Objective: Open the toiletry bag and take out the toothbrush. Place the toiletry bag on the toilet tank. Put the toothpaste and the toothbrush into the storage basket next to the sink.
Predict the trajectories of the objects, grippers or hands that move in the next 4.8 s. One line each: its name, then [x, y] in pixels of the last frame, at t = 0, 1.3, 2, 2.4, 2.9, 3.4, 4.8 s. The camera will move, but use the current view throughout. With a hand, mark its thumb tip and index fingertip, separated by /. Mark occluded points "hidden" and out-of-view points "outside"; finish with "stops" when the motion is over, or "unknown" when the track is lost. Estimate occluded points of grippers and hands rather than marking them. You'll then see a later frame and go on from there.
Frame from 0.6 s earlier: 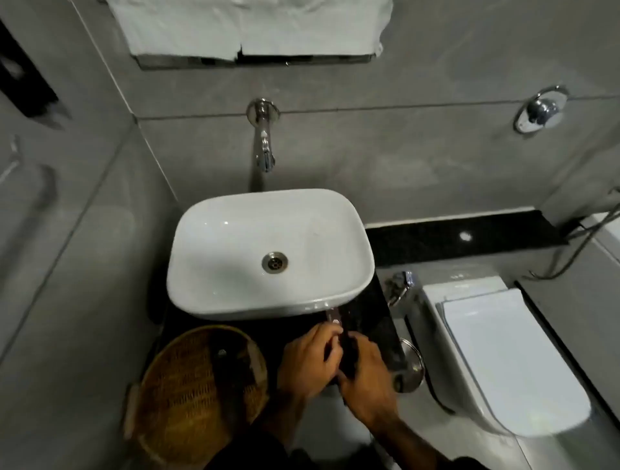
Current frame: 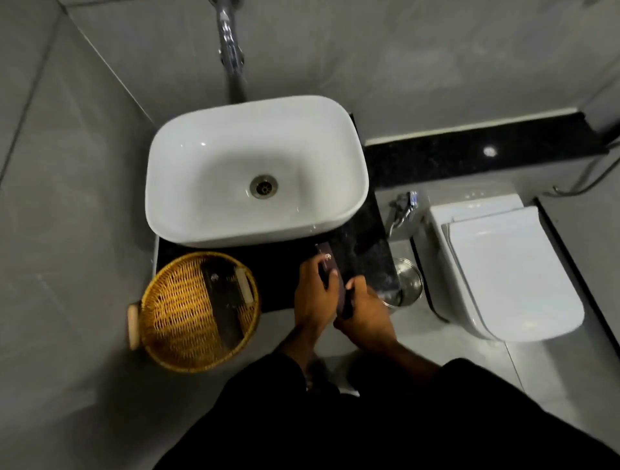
dark brown toiletry box: [334, 281] [449, 292] [417, 321] [540, 247] hidden hidden hidden
white toothbrush: hidden hidden hidden [373, 267] [387, 294] [344, 285] [203, 313]
small toothpaste tube: hidden hidden hidden [368, 283] [371, 292] [313, 304] [174, 313]
left hand: [334, 271]/[324, 258] [388, 289]/[388, 299] [410, 277]/[424, 276] [370, 273]/[375, 278] [369, 272]/[372, 286] [309, 278]/[314, 293] [176, 303]/[178, 306]
right hand: [334, 322]/[348, 292] [467, 301]/[523, 235] [424, 353]/[422, 323] [471, 255]/[497, 231] [466, 301]/[481, 280] [335, 302]/[326, 282] [214, 321]/[212, 321]

